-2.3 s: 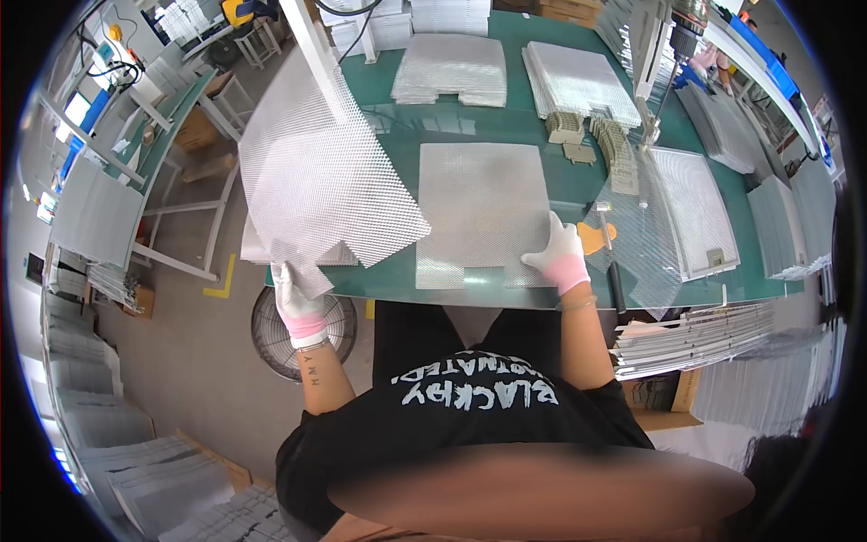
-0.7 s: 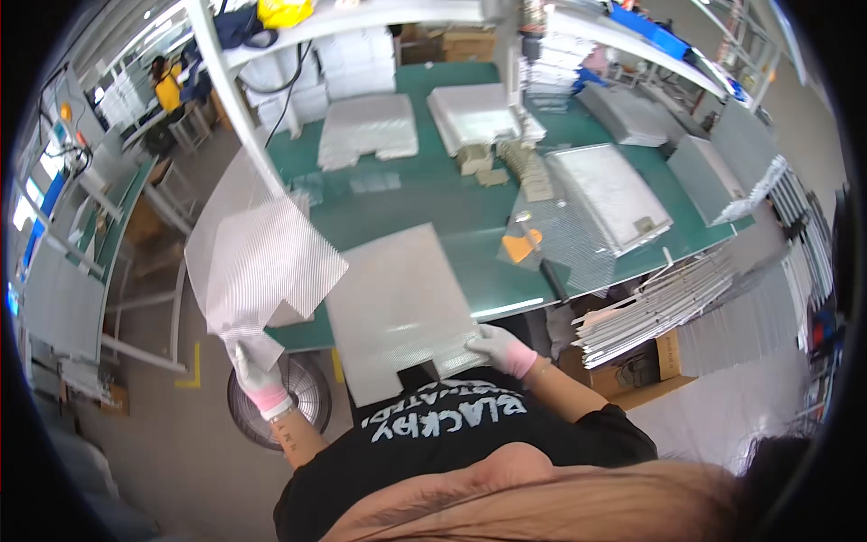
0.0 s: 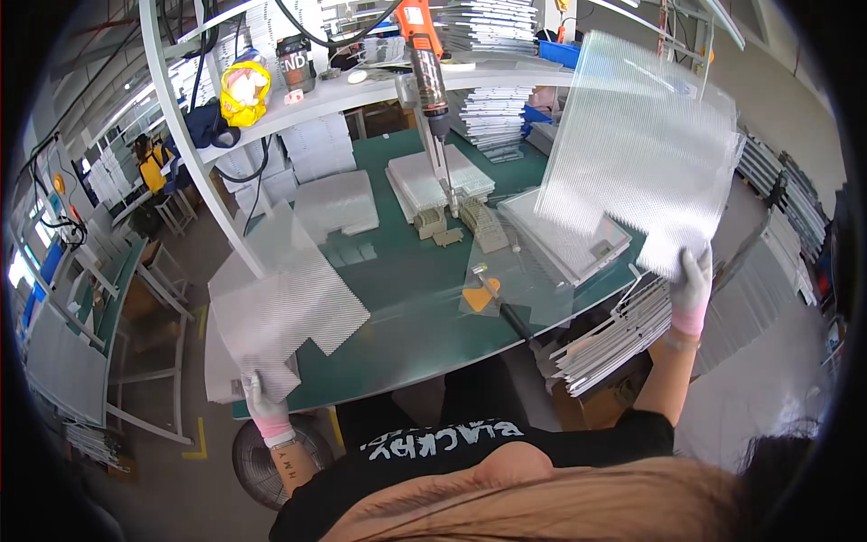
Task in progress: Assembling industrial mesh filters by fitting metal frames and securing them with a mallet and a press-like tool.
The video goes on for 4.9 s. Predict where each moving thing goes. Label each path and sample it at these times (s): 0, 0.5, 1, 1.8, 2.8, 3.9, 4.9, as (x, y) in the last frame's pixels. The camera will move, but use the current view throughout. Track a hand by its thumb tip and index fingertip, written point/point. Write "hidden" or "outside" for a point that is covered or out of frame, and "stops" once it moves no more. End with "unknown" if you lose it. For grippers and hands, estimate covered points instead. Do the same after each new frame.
notched metal mesh sheet: (641, 149) (521, 23) (518, 59) hidden hidden hidden hidden
notched metal mesh sheet: (284, 305) (343, 322) (363, 322) (379, 307) (375, 300) (380, 312) hidden
see-through metal mesh sheet: (518, 278) (518, 278) (518, 278) (519, 266) (385, 288) (378, 308) (375, 305)
left hand: (275, 380)/(255, 366) (302, 381)/(303, 366) (324, 375)/(322, 362) (347, 358)/(325, 329) (355, 342)/(326, 321) (353, 349)/(325, 333) (323, 359)/(311, 338)
right hand: (678, 255)/(685, 231) (567, 61)/(569, 50) (559, 69)/(563, 77) (556, 242)/(558, 228) (450, 312)/(460, 278) (434, 323)/(437, 303) (425, 200)/(446, 189)

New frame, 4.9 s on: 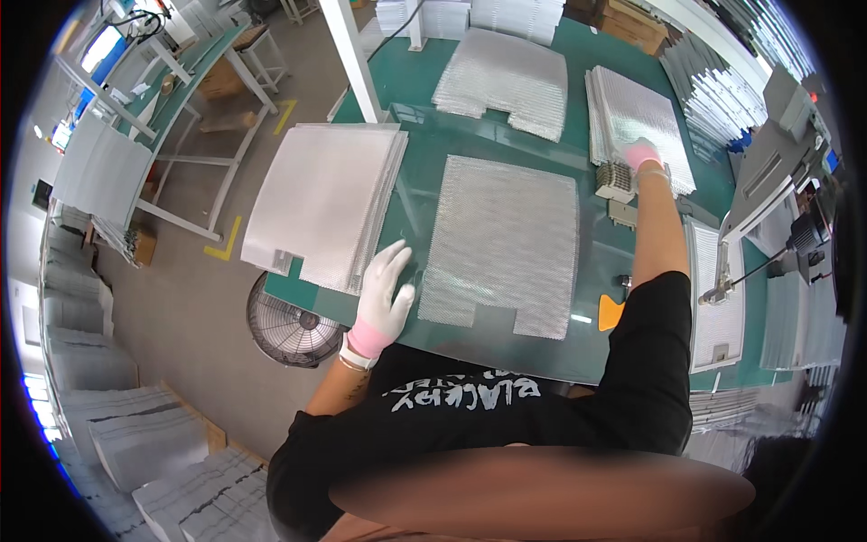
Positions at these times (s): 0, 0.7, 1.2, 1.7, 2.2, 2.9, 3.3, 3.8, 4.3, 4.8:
shiny coarse metal mesh sheet: (642, 125) (472, 158) (513, 231) (504, 238) (504, 274) (496, 293) (496, 293) (496, 293) (511, 317) (504, 324)
beige plastic latch: (622, 213) (622, 213) (622, 213) (622, 213) (617, 212) (483, 370) (476, 370) (480, 364) (516, 382) (510, 386)
left hand: (409, 285)/(407, 250) (486, 269)/(485, 239) (461, 290)/(442, 236) (460, 289)/(441, 233) (449, 358)/(450, 325) (455, 358)/(466, 359) (467, 363)/(473, 366) (463, 377)/(474, 371) (521, 372)/(544, 345) (516, 374)/(537, 353)
right hand: (617, 139)/(641, 142) (531, 330)/(569, 283) (555, 307)/(591, 268) (552, 298)/(570, 272) (614, 217)/(635, 218) (486, 366)/(482, 367) (510, 360)/(502, 362) (507, 361)/(497, 356) (539, 375)/(526, 365) (528, 365)/(522, 356)

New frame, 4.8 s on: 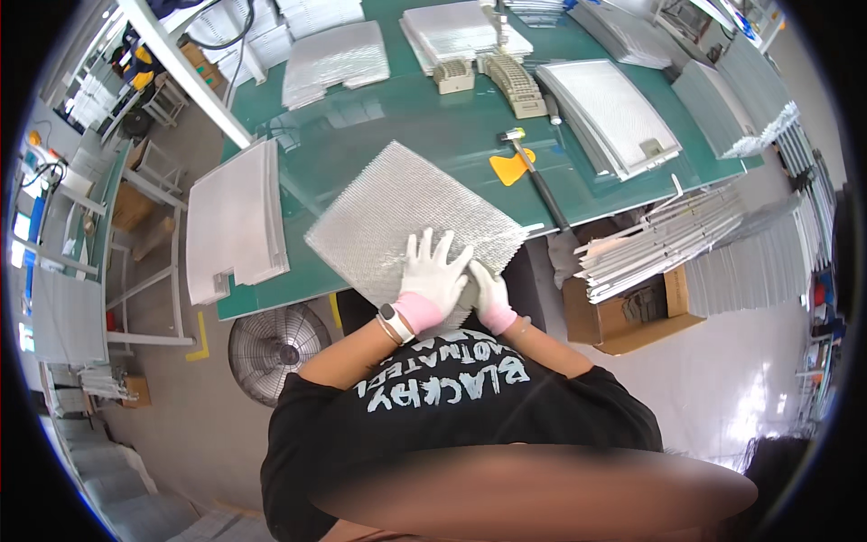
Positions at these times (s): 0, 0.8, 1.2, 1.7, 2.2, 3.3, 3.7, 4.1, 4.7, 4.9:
shiny coarse metal mesh sheet: (413, 233) (430, 199) (395, 187) (379, 186) (379, 186) (379, 186) (355, 182) (344, 163) (362, 155) (363, 153)
beige plastic latch: (467, 294) (416, 262) (391, 246) (367, 241) (367, 241) (367, 241) (333, 233) (349, 215) (371, 200) (373, 201)
bendable aluminium frame strip: hidden hidden hidden (594, 244) (515, 238) (467, 251) (461, 231) (452, 237) (472, 240) (473, 240)
left hand: (461, 276)/(466, 246) (373, 203)/(341, 177) (381, 207)/(372, 173) (456, 254)/(463, 233) (433, 248)/(451, 233) (413, 279)/(422, 268) (383, 226)/(396, 217) (400, 188)/(410, 180) (424, 176)/(426, 173) (425, 176)/(426, 174)
right hand: (470, 264)/(461, 262) (444, 251)/(454, 243) (565, 267)/(567, 246) (542, 268)/(540, 263) (535, 258)/(510, 258) (436, 196)/(434, 206) (462, 240)/(461, 208) (460, 235)/(453, 207) (474, 240)/(465, 217) (476, 240)/(466, 217)

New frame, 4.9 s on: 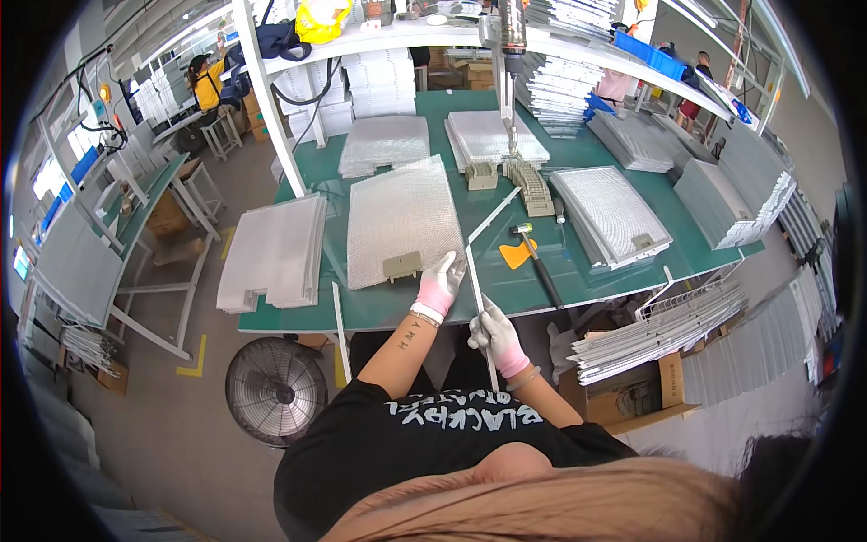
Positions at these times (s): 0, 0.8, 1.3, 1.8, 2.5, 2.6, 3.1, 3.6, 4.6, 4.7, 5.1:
shiny coarse metal mesh sheet: (404, 222) (410, 236) (413, 229) (380, 175) (399, 112) (405, 151) (395, 178) (390, 195) (403, 199) stops
beige plastic latch: (402, 266) (420, 277) (429, 271) (399, 270) (405, 212) (411, 242) (406, 254) (404, 260) (410, 262) stops
bendable aluminium frame strip: (481, 312) (504, 318) (509, 317) (500, 298) (491, 219) (495, 224) (496, 221) (495, 233) (500, 238) (503, 232) (503, 250)
left hand: (449, 254)/(450, 253) (418, 291)/(428, 288) (368, 280)/(364, 262) (303, 273)/(309, 271) (343, 225)/(339, 217) (352, 249)/(349, 240) (326, 211)/(319, 192) (316, 246)/(308, 232) (313, 232)/(308, 219) (314, 231)/(307, 219) (312, 259)/(310, 239)
right hand: (484, 311)/(478, 293) (470, 257)/(468, 259) (489, 261)/(483, 256) (493, 239)/(483, 213) (478, 206)/(481, 199) (477, 233)/(477, 219) (494, 178)/(499, 182) (503, 211)/(505, 195) (500, 223)/(489, 176) (497, 216)/(495, 168) (497, 207)/(512, 232)

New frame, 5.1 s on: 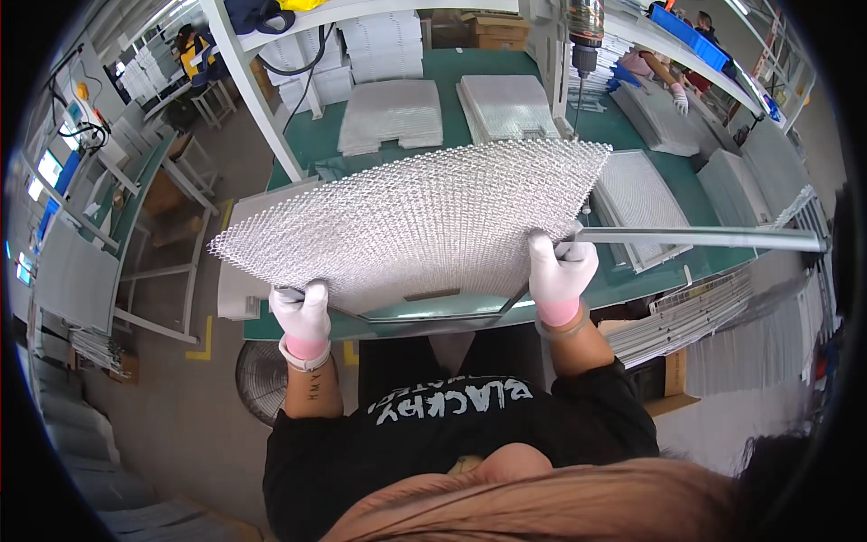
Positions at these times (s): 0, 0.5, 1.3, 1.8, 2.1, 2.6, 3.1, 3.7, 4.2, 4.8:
shiny coarse metal mesh sheet: (424, 230) (426, 261) (437, 276) (441, 287) (441, 283) (432, 279) (439, 286) (458, 404) (439, 330) (455, 369)
beige plastic latch: (432, 294) hidden hidden hidden hidden (431, 318) (436, 325) (436, 335) (434, 329) (432, 320)
bendable aluminium frame strip: (534, 280) (533, 294) (548, 271) (556, 283) (555, 280) (546, 272) (552, 278) (569, 358) (602, 295) (534, 335)
left hand: (313, 285)/(308, 263) (324, 291)/(315, 275) (374, 313)/(367, 275) (380, 328)/(379, 293) (378, 326)/(377, 289) (350, 300)/(344, 278) (370, 312)/(365, 286) (388, 374)/(406, 351) (347, 354)/(340, 352) (356, 418)/(383, 423)
right hand: (529, 225)/(544, 253) (539, 269)/(539, 250) (499, 291)/(498, 261) (493, 314)/(491, 286) (494, 311)/(491, 282) (519, 277)/(516, 260) (509, 290)/(506, 270) (504, 346)/(489, 337) (555, 320)/(549, 313) (567, 413)/(568, 405)

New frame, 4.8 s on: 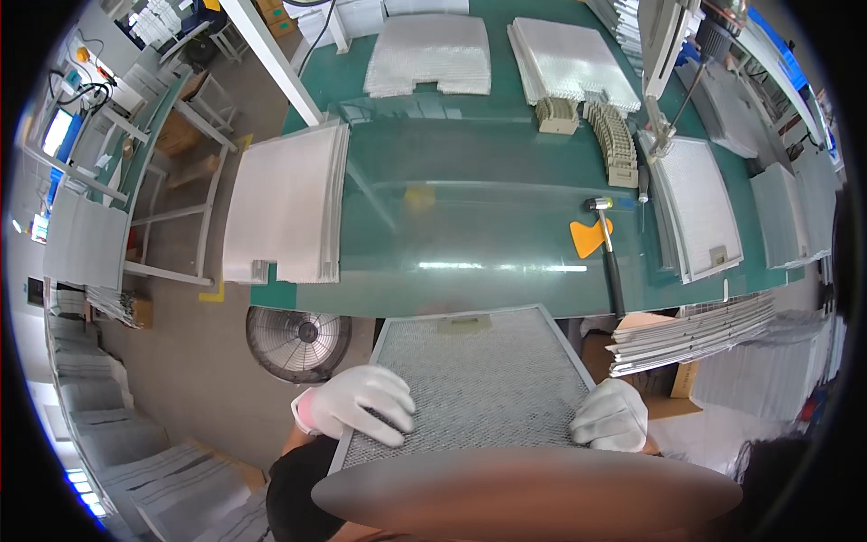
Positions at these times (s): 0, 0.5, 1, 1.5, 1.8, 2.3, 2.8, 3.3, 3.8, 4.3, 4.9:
shiny coarse metal mesh sheet: (481, 386) (491, 287) (499, 345) (482, 374) (485, 354) (497, 266) (489, 366) (478, 337) (476, 187) (476, 193) (467, 304)
beige plastic latch: (463, 325) (472, 302) (482, 273) (488, 275) (491, 276) (479, 277) (470, 278) (469, 275) (467, 262) (469, 265) (455, 277)
bendable aluminium frame strip: (576, 363) (689, 290) (609, 304) (586, 336) (597, 304) (685, 255) (590, 310) (588, 285) (588, 220) (589, 222) (582, 280)
left hand: (366, 434)/(395, 439) (380, 293)/(381, 271) (329, 378)/(389, 373) (520, 315)/(540, 280) (452, 301)/(478, 296) (381, 296)/(376, 285) (416, 335)/(443, 307) (405, 287)/(402, 264) (432, 260)/(384, 229) (396, 242)/(381, 215) (362, 323)/(359, 311)
right hand: (587, 447)/(590, 438) (652, 270)/(651, 257) (638, 377)/(626, 355) (595, 426)/(598, 411) (625, 381)/(617, 356) (635, 257)/(617, 261) (616, 379)/(614, 368) (627, 338)/(619, 313) (602, 139)/(604, 158) (610, 147)/(605, 148) (624, 317)/(649, 264)

